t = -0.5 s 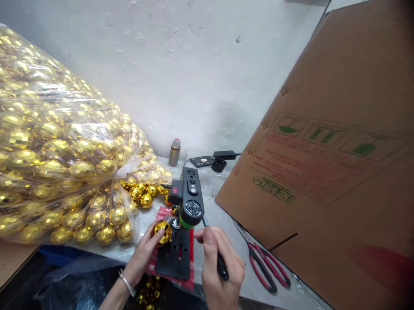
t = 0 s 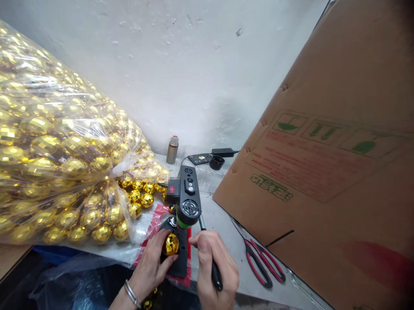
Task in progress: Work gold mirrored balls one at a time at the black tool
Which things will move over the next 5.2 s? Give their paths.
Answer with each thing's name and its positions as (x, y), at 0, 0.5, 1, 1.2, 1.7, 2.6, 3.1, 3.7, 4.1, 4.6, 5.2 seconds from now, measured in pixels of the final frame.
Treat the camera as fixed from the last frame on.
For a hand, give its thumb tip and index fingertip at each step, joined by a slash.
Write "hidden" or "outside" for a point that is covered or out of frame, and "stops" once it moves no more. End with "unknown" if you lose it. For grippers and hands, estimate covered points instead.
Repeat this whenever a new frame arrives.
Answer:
gold mirrored ball: (147, 200) (147, 200) (147, 200) (147, 200) (147, 200) (147, 200) (147, 200) (144, 209) (141, 216) (166, 240) (171, 242)
black-handled drill press lever: (212, 263) (211, 268) (202, 245) (202, 244) (202, 244) (212, 259) (209, 260) (205, 262) (211, 261) (214, 259) (213, 265)
right hand: (202, 242)/(191, 250) (201, 244)/(187, 251) (197, 258)/(183, 256) (199, 263)/(184, 259) (200, 263)/(184, 260) (203, 242)/(187, 251) unknown

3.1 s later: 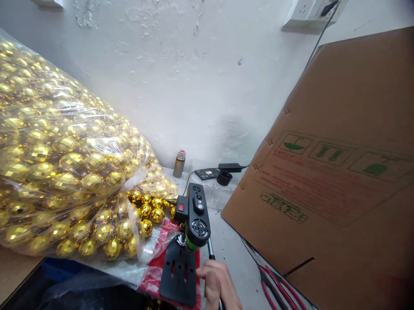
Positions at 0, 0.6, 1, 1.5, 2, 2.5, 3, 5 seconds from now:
gold mirrored ball: (158, 215) (155, 224) (152, 230) (174, 259) (179, 263) (181, 264) (182, 264) hidden

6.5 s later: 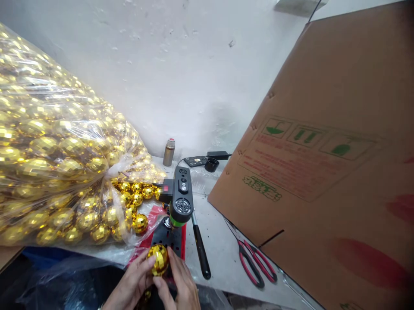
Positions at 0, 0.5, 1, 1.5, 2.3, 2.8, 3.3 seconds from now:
gold mirrored ball: (158, 259) (163, 241) (168, 244) (168, 244) (170, 244) (170, 245) (161, 255)
black-handled drill press lever: (201, 254) (201, 254) (201, 254) (193, 240) (192, 241) (190, 249) (203, 251)
left hand: (155, 255)/(162, 249) (165, 244)/(159, 230) (166, 252)/(167, 232) (168, 254)/(169, 236) (168, 254)/(170, 234) (169, 254)/(171, 234) (161, 268)/(161, 244)

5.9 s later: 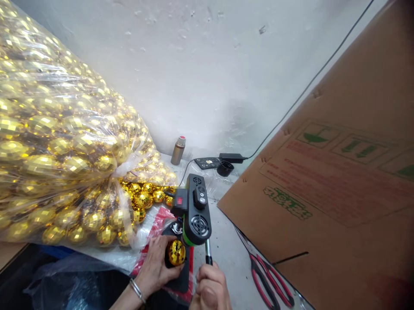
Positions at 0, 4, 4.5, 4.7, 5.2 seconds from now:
black-handled drill press lever: (210, 264) (216, 278) (216, 293) (211, 271) (210, 267)
right hand: (211, 283)/(191, 291) (216, 299)/(221, 279) (214, 292)/(198, 298) (214, 292)/(196, 299) (209, 290)/(194, 296)

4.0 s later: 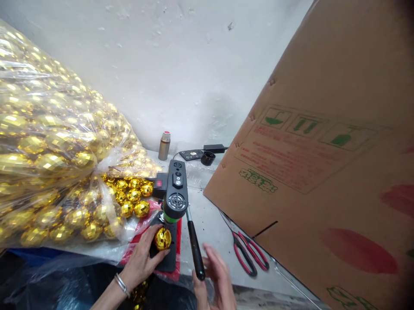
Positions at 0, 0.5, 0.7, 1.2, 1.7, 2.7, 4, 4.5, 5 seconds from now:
gold mirrored ball: (163, 239) (164, 239) (165, 239) (166, 239) (166, 238) (141, 280) hidden hidden hidden
gold mirrored ball: (142, 209) (142, 209) (142, 209) (142, 209) (142, 209) (142, 209) (155, 236) (162, 241) (164, 238)
black-handled drill press lever: (196, 251) (188, 256) (187, 242) (188, 240) (187, 241) (190, 248) (197, 251) (197, 253) (195, 256)
left hand: (164, 247)/(162, 227) (165, 248)/(163, 227) (166, 249)/(164, 228) (168, 249)/(165, 227) (167, 249)/(165, 227) (144, 278)/(141, 244) (159, 239)/(158, 226) (162, 252)/(165, 231) (167, 244)/(167, 230)
right hand: (195, 267)/(200, 251) (185, 254)/(175, 264) (187, 256)/(174, 267) (186, 258)/(174, 267) (188, 258)/(174, 267) (189, 237)/(174, 258) (189, 235)/(182, 252) (189, 237)/(179, 254) (189, 242)/(177, 261)

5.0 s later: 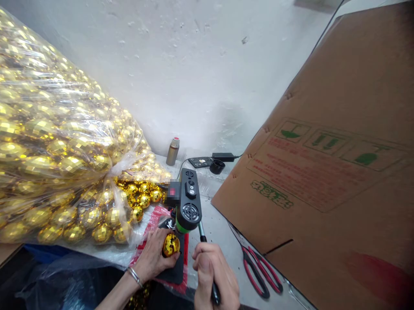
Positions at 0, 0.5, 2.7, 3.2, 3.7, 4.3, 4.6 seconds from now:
gold mirrored ball: (171, 245) (171, 246) (142, 281) hidden hidden hidden hidden
gold mirrored ball: (136, 214) (136, 214) hidden (149, 228) (163, 238) (170, 245) (171, 245)
black-handled drill press lever: (210, 271) (200, 253) (206, 263) (213, 266) (214, 265) (211, 271) (201, 252)
left hand: (173, 253)/(174, 238) (173, 254)/(173, 239) (140, 222)/(149, 212) (154, 230)/(155, 220) (168, 235)/(163, 228) (172, 255)/(172, 235) (171, 256)/(174, 236)
right hand: (204, 255)/(191, 274) (200, 268)/(185, 278) (203, 252)/(189, 272) (205, 247)/(194, 268) (205, 246)/(197, 265) (204, 253)/(192, 272) (200, 263)/(185, 276)

